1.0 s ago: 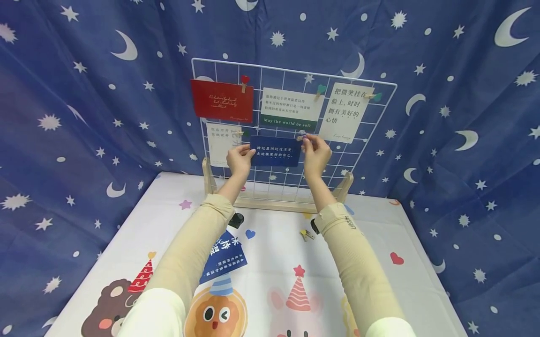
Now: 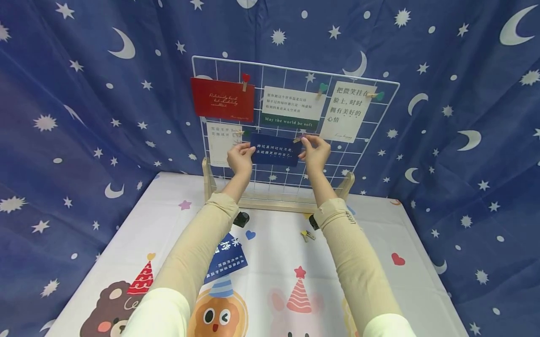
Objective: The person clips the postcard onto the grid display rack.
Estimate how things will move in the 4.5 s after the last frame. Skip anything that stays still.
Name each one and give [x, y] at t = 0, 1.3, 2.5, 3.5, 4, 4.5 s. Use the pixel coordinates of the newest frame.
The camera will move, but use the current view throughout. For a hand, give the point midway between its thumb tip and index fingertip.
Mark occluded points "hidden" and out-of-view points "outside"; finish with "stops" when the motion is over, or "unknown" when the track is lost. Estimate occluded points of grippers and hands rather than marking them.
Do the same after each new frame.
left hand: [252, 145] [251, 148] [253, 151] [257, 164] [257, 179] [246, 193]
right hand: [303, 136] [308, 148] [309, 151] [310, 160] [313, 170] [320, 182]

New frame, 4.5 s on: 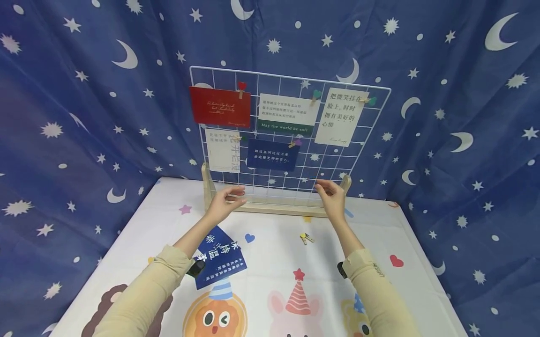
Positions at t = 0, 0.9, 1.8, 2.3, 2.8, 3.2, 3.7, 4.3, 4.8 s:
left hand: [244, 195] [233, 224] [217, 254] [213, 264] [211, 264] [211, 264] [211, 265] [211, 265] [206, 265]
right hand: [316, 184] [319, 208] [315, 228] [315, 232] [315, 235] [310, 233] [310, 236] stops

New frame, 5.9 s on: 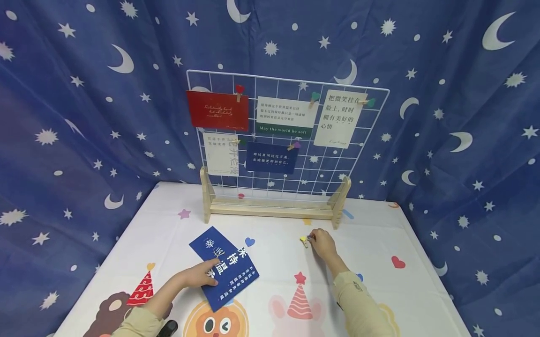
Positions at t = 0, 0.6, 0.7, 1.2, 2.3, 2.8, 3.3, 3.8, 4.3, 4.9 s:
blue postcard with large 保持温柔 text: [229, 279] [240, 272] [242, 268] [251, 260] [264, 239] [269, 234] [276, 223] [283, 219] [276, 203] [290, 200]
wooden clip with blue heart: [310, 237] [314, 235] [314, 234] [316, 229] [316, 236] [318, 234] [320, 230] [323, 228] [324, 226] [326, 222]
left hand: [219, 272] [230, 268] [231, 265] [238, 257] [253, 241] [256, 238] [263, 232] [268, 227] [264, 210] [274, 207]
right hand: [309, 239] [313, 237] [314, 236] [316, 231] [314, 236] [317, 236] [318, 229] [321, 227] [325, 225] [328, 222]

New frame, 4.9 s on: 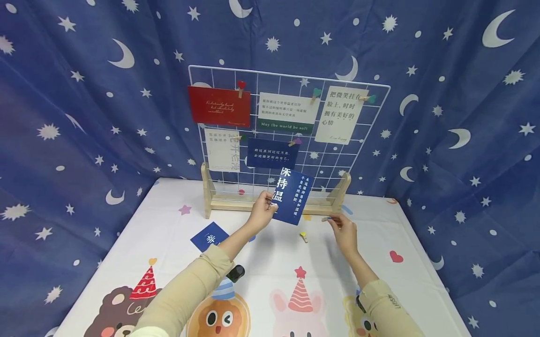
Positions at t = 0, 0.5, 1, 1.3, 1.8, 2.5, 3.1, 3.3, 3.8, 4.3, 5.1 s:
blue postcard with large 保持温柔 text: [291, 196] [300, 193] [309, 191] [311, 186] [316, 178] [321, 168] [323, 165] stops
wooden clip with blue heart: [327, 218] [332, 212] [335, 200] [336, 193] [343, 174] [353, 153] [350, 149] [349, 149] [346, 149] stops
left hand: [275, 203] [283, 199] [293, 197] [294, 192] [300, 186] [308, 175] [307, 171] [309, 171] [310, 170] [309, 172] [306, 179]
right hand: [328, 218] [331, 210] [336, 199] [335, 192] [346, 172] [358, 150] [355, 148] [355, 148] [353, 148] stops

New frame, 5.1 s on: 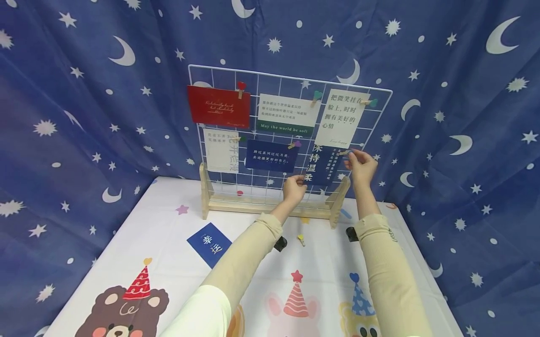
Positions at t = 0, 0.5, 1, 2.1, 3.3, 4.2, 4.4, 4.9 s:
left hand: [305, 181] [303, 183] [302, 183] [289, 184] [253, 199] [227, 219] [221, 222] [208, 228]
right hand: [350, 151] [353, 152] [354, 152] [354, 161] [337, 184] [322, 213] [317, 218] [313, 230]

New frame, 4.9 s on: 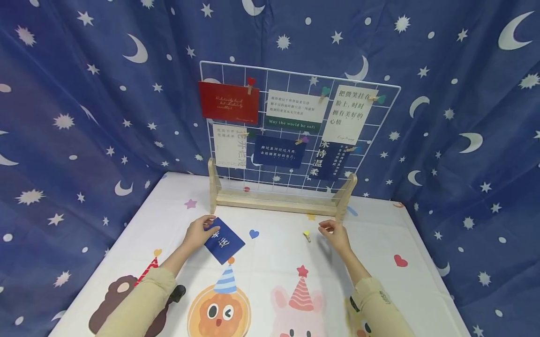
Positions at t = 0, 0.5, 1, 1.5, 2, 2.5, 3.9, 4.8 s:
blue postcard with 幸运 text: [222, 241] [222, 241] [222, 241] [222, 241] [223, 241] [221, 238] hidden [245, 244]
left hand: [216, 222] [210, 229] [208, 237] stops
right hand: [319, 226] [319, 232] [315, 234] [313, 233] [312, 233] [310, 232] [309, 232] [306, 232]

